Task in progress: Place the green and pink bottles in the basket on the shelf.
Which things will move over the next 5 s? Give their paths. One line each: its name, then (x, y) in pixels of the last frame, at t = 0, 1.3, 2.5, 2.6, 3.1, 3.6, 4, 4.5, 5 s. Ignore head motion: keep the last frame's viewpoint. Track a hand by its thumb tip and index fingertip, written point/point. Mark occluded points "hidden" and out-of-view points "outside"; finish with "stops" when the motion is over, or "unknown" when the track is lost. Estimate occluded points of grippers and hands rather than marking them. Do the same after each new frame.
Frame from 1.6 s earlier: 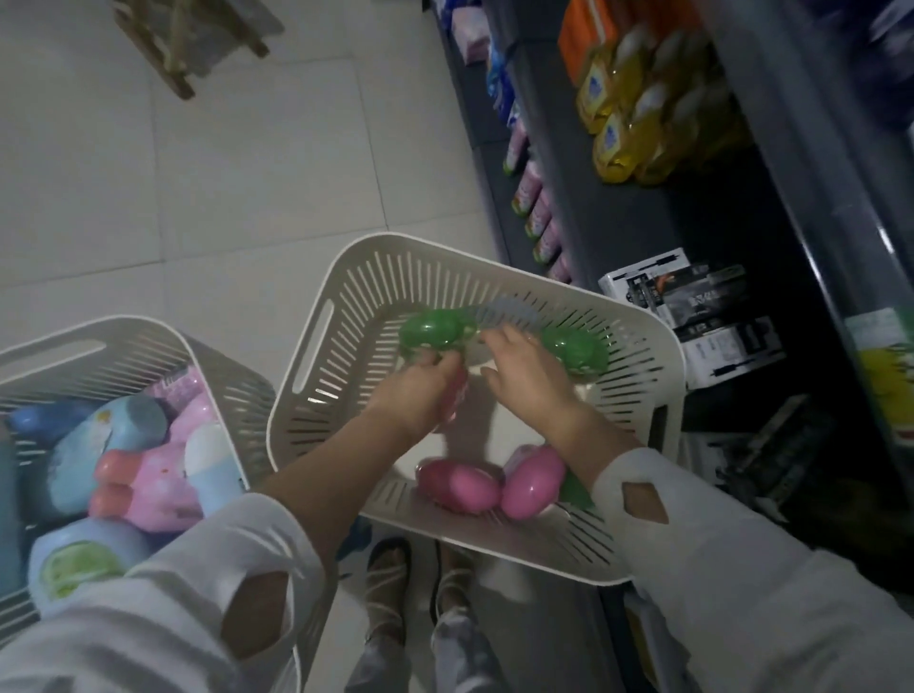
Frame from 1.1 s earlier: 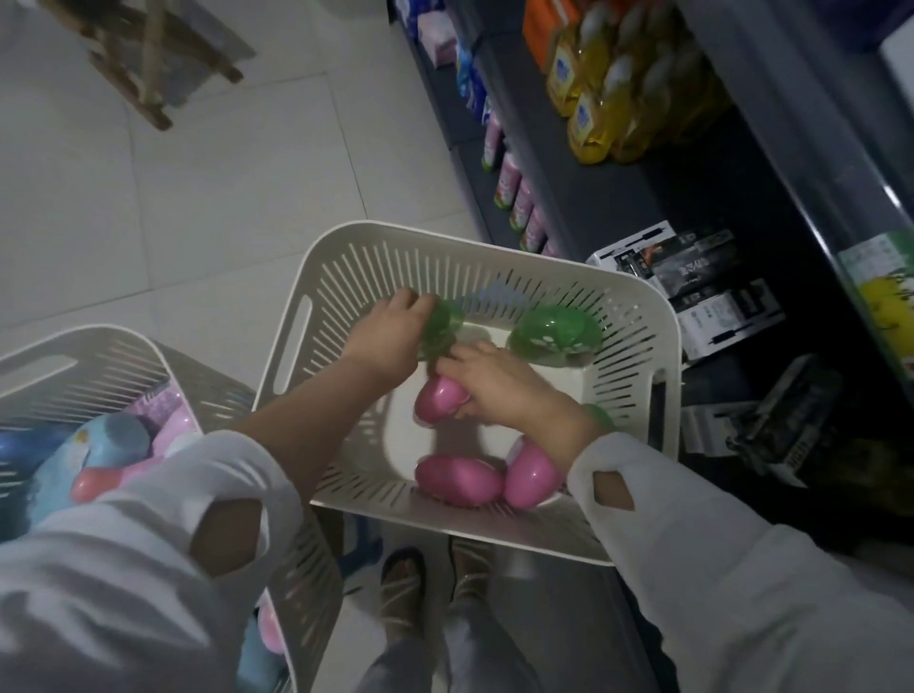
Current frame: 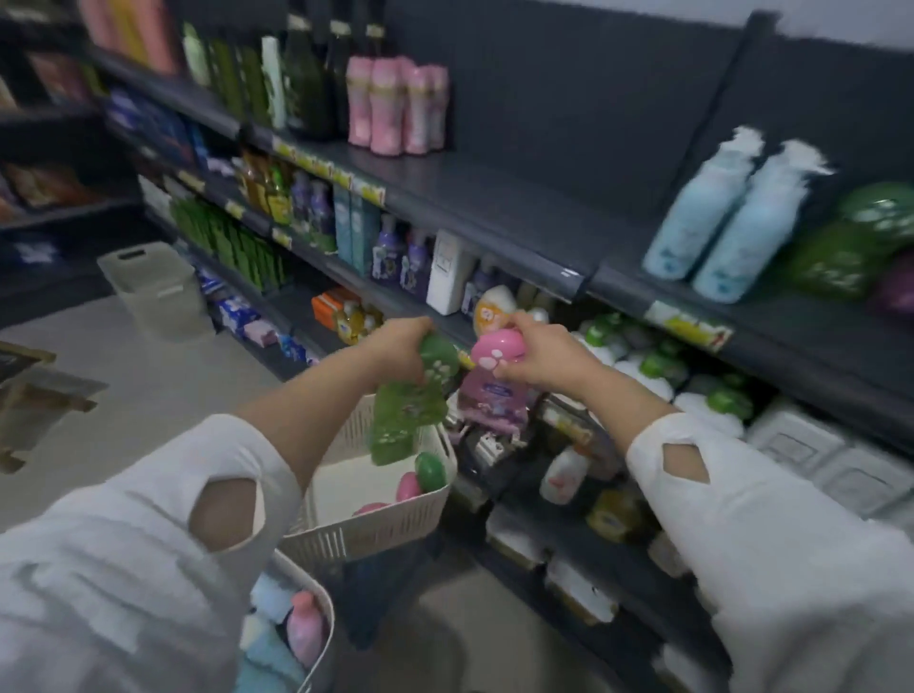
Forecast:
green mushroom-cap bottle: (411, 400) (898, 269) outside stops
pink mushroom-cap bottle: (497, 383) outside outside stops
green mushroom-cap bottle: (398, 436) (398, 436) (398, 436) (398, 436) (398, 436) (398, 436) (388, 439) (391, 451) (371, 462)
pink mushroom-cap bottle: (408, 487) (408, 487) (408, 487) (408, 487) (408, 487) (408, 487) (408, 487) (401, 471) (378, 471)
left hand: (426, 378)/(433, 337) outside (799, 197)/(816, 170) (705, 193)/(713, 165) (337, 321)/(335, 301) (361, 445)/(357, 429) (407, 469)/(389, 465) (407, 484)/(395, 475) (371, 461)/(356, 464)
right hand: (490, 371)/(501, 331) outside (911, 175)/(910, 177) (806, 181)/(797, 177) (396, 325)/(384, 309) (396, 425)/(377, 415) (402, 426)/(389, 412) (398, 447)/(394, 428) (383, 454)/(365, 435)

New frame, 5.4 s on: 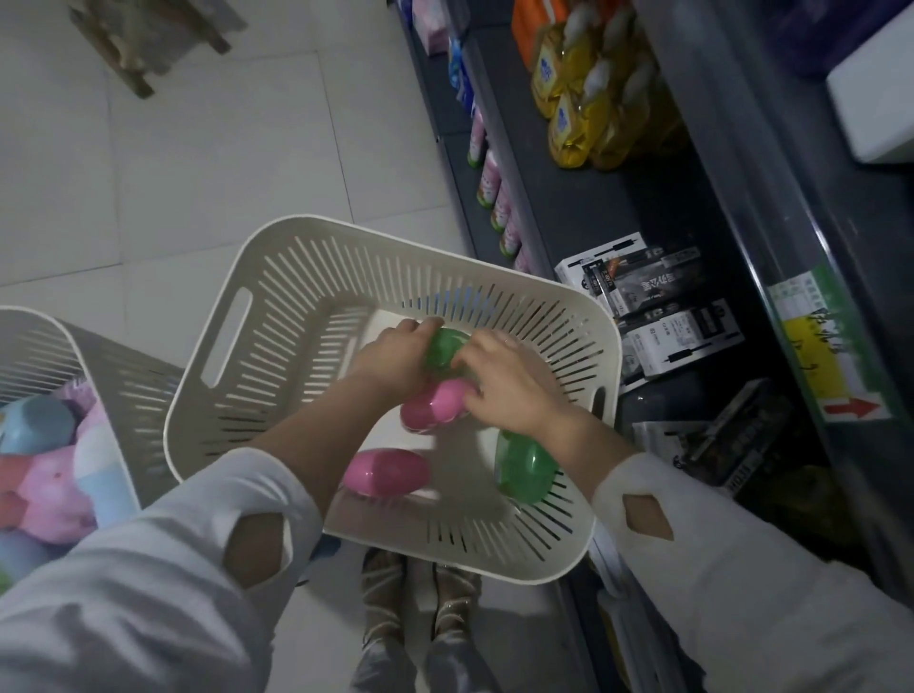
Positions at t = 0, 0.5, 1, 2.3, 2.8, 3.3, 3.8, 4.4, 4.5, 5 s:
green mushroom-cap bottle: (447, 350) (421, 344) (487, 412) hidden hidden hidden hidden hidden hidden hidden
pink mushroom-cap bottle: (436, 404) (442, 408) outside hidden hidden hidden hidden hidden hidden hidden
pink mushroom-cap bottle: (386, 473) (386, 473) (386, 473) (386, 473) (386, 473) (386, 473) (386, 473) (386, 473) (386, 473) (385, 452)
green mushroom-cap bottle: (526, 464) (526, 464) (526, 464) (526, 464) (526, 464) (526, 464) (526, 464) (526, 464) (526, 464) (480, 445)
left hand: (435, 373)/(437, 316) (408, 359)/(408, 309) outside/(484, 424) unknown
right hand: (464, 385)/(455, 355) (448, 429)/(445, 374) outside/(793, 650) unknown

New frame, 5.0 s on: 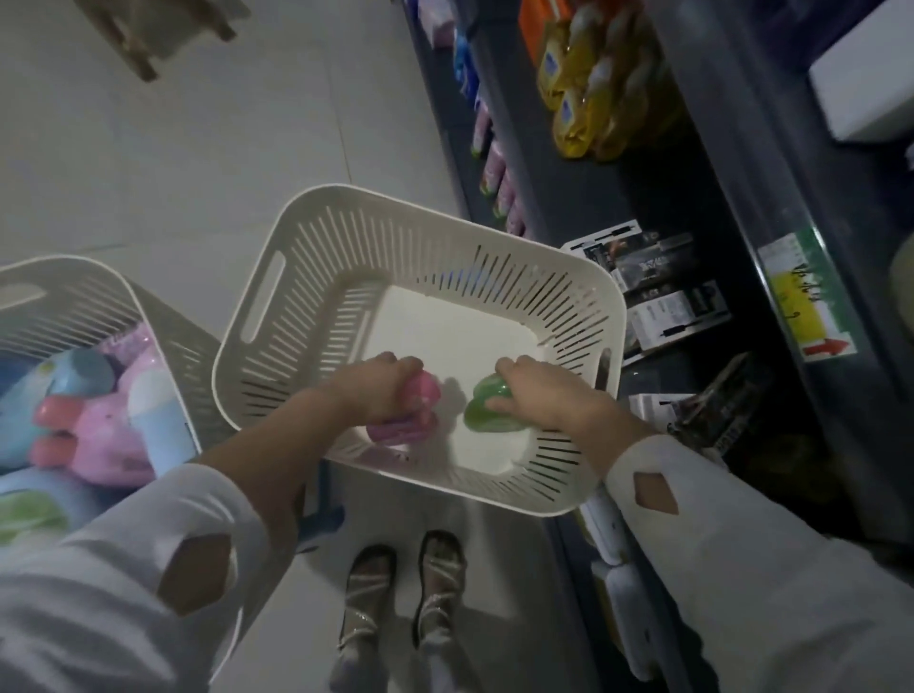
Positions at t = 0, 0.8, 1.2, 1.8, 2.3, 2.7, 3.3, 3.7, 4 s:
pink mushroom-cap bottle: (406, 410) (419, 366) hidden hidden hidden hidden hidden hidden hidden
green mushroom-cap bottle: (493, 406) (554, 379) hidden hidden hidden hidden hidden hidden hidden
left hand: (423, 403)/(421, 365) (444, 364)/(443, 274) unknown
right hand: (489, 403)/(499, 375) (557, 379)/(589, 300) unknown

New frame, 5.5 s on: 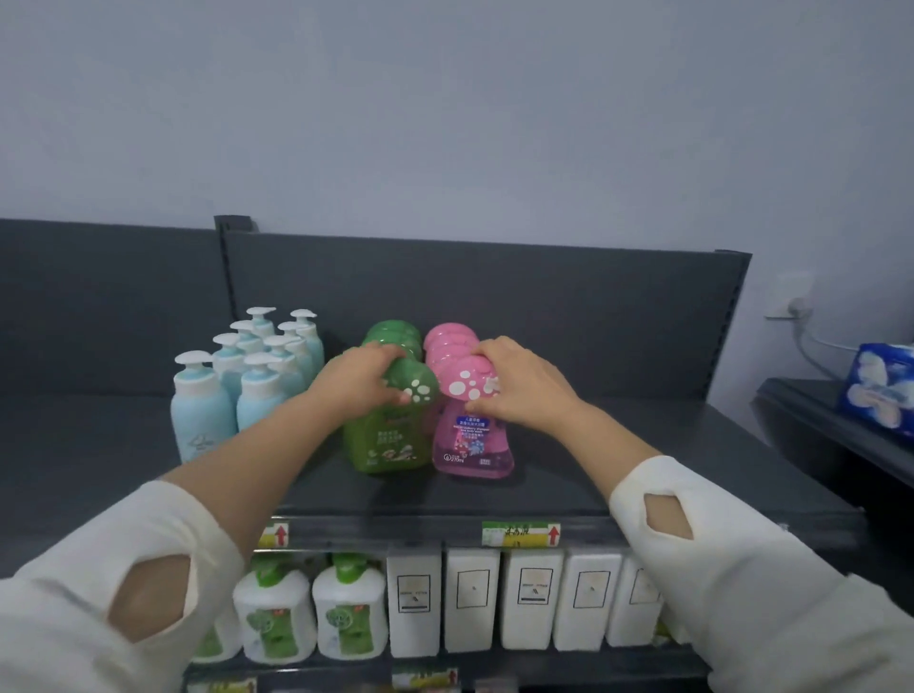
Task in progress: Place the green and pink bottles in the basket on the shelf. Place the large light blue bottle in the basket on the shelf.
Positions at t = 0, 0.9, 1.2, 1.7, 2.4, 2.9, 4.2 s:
pink mushroom-cap bottle: (471, 419) (437, 427) (440, 433) (449, 433) (446, 436) (447, 428) (447, 428)
green mushroom-cap bottle: (391, 417) (363, 431) (367, 436) (383, 436) (375, 438) (360, 424) (360, 424)
left hand: (410, 395)/(404, 349) (395, 398)/(395, 347) (382, 417)/(384, 362) (374, 428)/(390, 365) (382, 426)/(396, 371) (369, 411)/(362, 382) unknown
right hand: (463, 407)/(470, 350) (427, 393)/(440, 352) (421, 413)/(423, 356) (464, 407)/(436, 366) (455, 419)/(435, 362) (402, 403)/(403, 378) unknown

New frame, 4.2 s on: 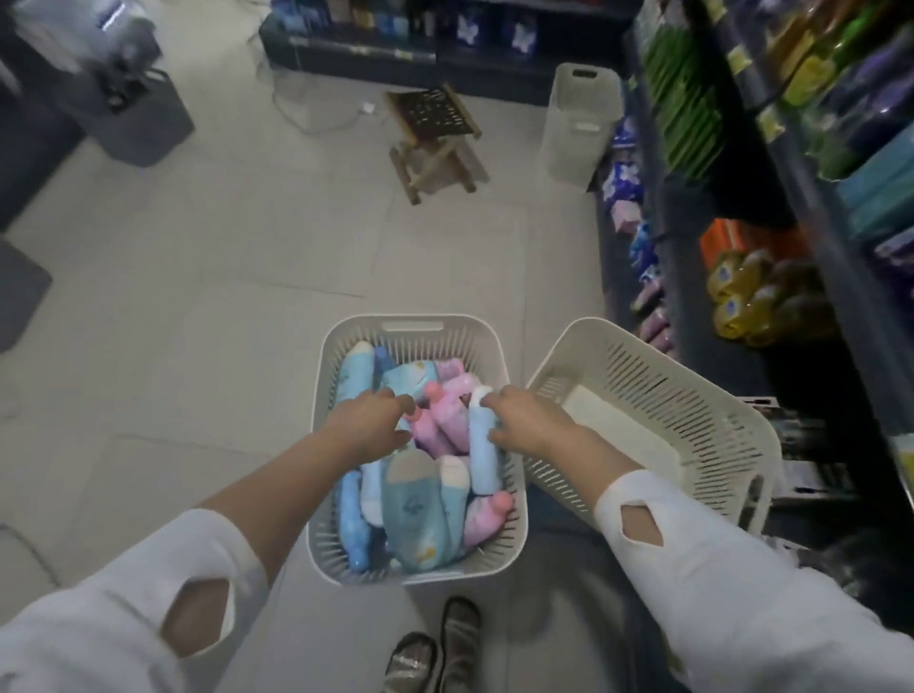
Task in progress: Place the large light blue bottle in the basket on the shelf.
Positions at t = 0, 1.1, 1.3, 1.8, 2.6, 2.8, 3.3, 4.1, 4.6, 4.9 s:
light blue bottle with cream cap: (414, 507) (403, 510) (401, 510) (402, 485) (587, 574) hidden hidden hidden hidden hidden
pale blue bottle with white cap: (484, 442) (484, 442) (472, 468) (479, 453) outside hidden hidden hidden hidden hidden
left hand: (410, 429)/(414, 407) (418, 494)/(418, 454) (417, 491)/(416, 454) (418, 471)/(420, 432) (650, 511)/(702, 425) outside unknown
right hand: (492, 428)/(483, 399) (466, 427)/(459, 399) (462, 440)/(459, 402) (466, 429)/(466, 386) (702, 600)/(757, 503) outside unknown

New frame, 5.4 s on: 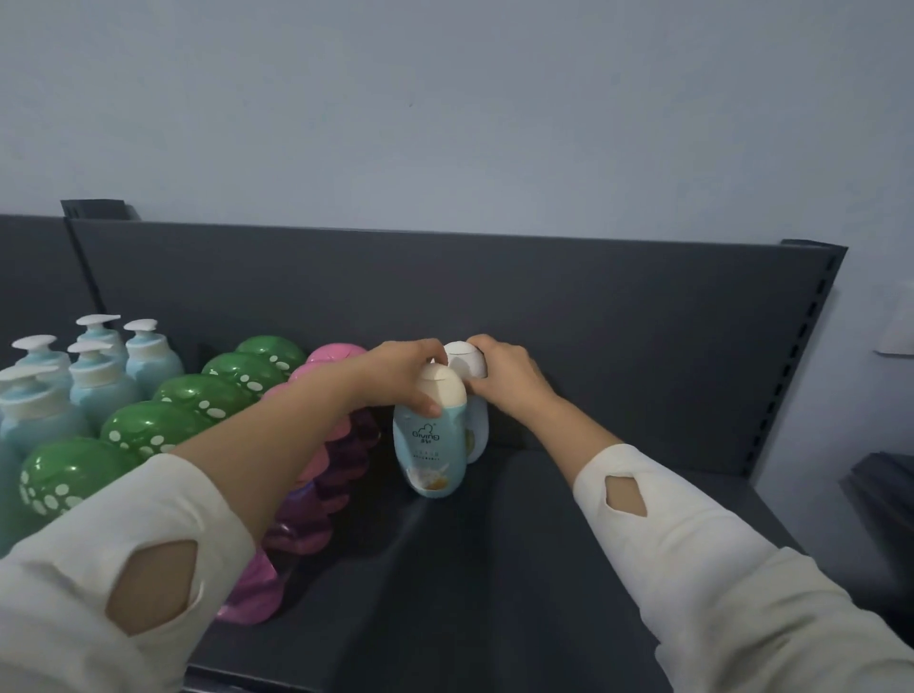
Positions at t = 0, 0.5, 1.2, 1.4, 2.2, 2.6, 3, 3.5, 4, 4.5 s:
pale blue bottle with white cap: (470, 404) (476, 403) (474, 379) stops
left hand: (439, 410)/(446, 369) (447, 406)/(457, 365) (258, 358)/(265, 346) outside unknown
right hand: (455, 377)/(466, 349) (469, 365)/(480, 352) (332, 364)/(343, 352) (21, 465)/(81, 441) unknown

